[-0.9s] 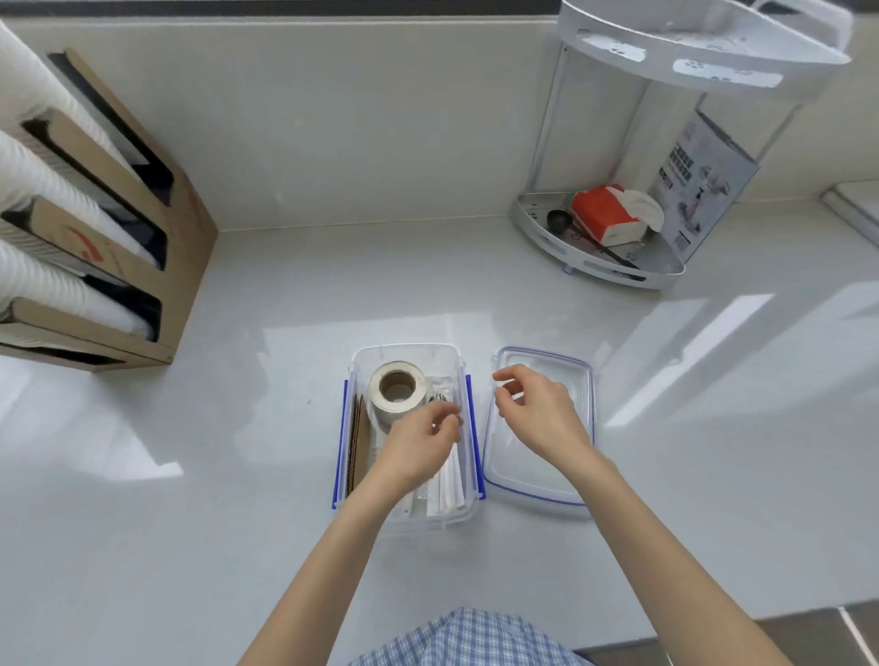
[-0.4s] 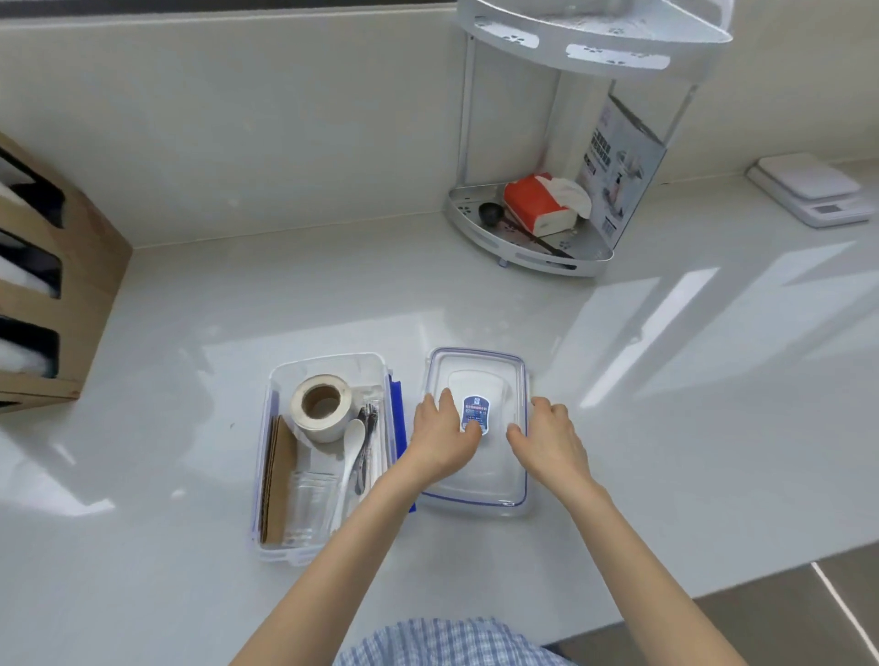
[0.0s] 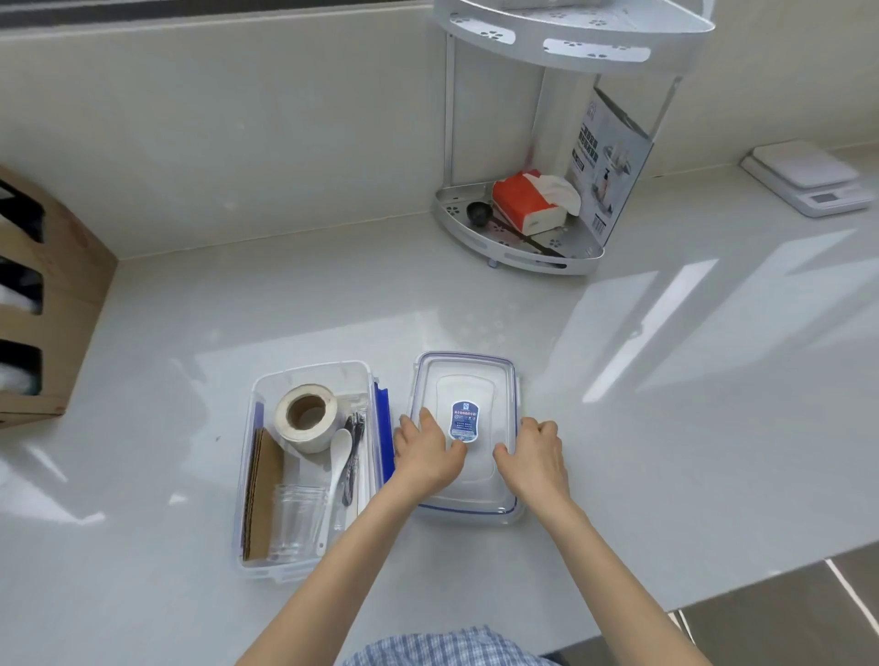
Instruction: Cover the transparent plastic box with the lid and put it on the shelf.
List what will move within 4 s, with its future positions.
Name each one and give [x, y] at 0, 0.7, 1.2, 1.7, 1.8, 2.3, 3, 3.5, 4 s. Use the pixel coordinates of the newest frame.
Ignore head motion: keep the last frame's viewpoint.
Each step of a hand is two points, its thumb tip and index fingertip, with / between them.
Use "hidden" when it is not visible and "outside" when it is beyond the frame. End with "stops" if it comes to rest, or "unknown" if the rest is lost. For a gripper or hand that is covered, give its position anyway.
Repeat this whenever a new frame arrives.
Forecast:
clear plastic lid with blue rim and label: [464, 434] [433, 396] [321, 447] [311, 457] [312, 455] [312, 432] stops
transparent plastic box with blue latches: [312, 467] [312, 467] [312, 467] [312, 467] [312, 467] [311, 453] stops
left hand: [457, 440]/[419, 409] [375, 404]/[359, 370] [259, 466]/[248, 430] [246, 478]/[241, 442] [248, 475]/[244, 439] [256, 454]/[249, 419] [258, 452]/[238, 449] [259, 451]/[229, 443] [251, 451]/[259, 463]
right hand: [503, 440]/[520, 432] [480, 400]/[484, 381] [376, 440]/[382, 414] [362, 453]/[373, 419] [363, 449]/[374, 415] [361, 427]/[379, 397] [365, 428]/[384, 422] stops

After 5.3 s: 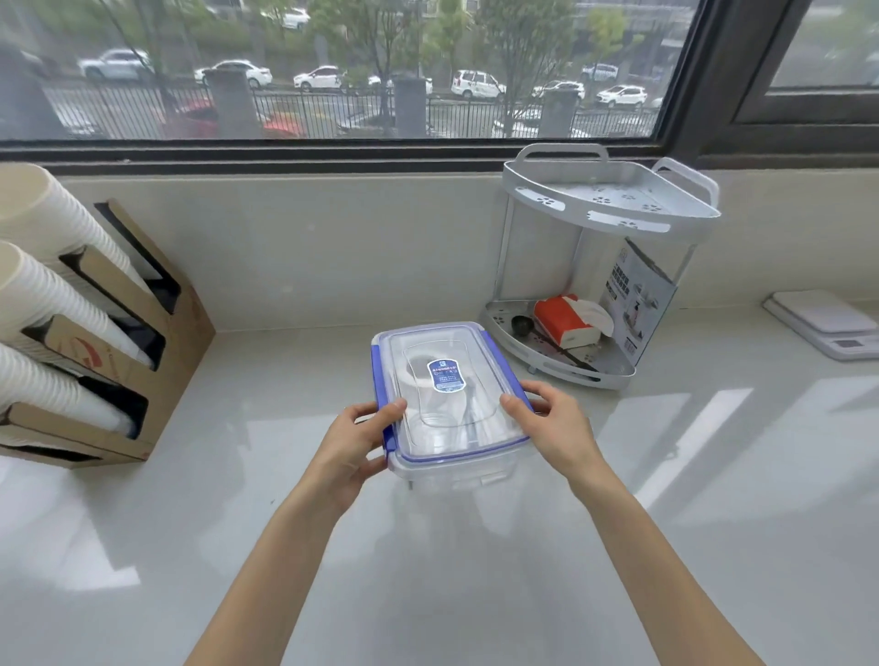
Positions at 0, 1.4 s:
clear plastic lid with blue rim and label: [448, 387] [634, 108]
transparent plastic box with blue latches: [450, 416] [630, 138]
left hand: [406, 393]/[398, 397] [604, 137]/[606, 138]
right hand: [505, 387]/[508, 376] [689, 92]/[685, 96]

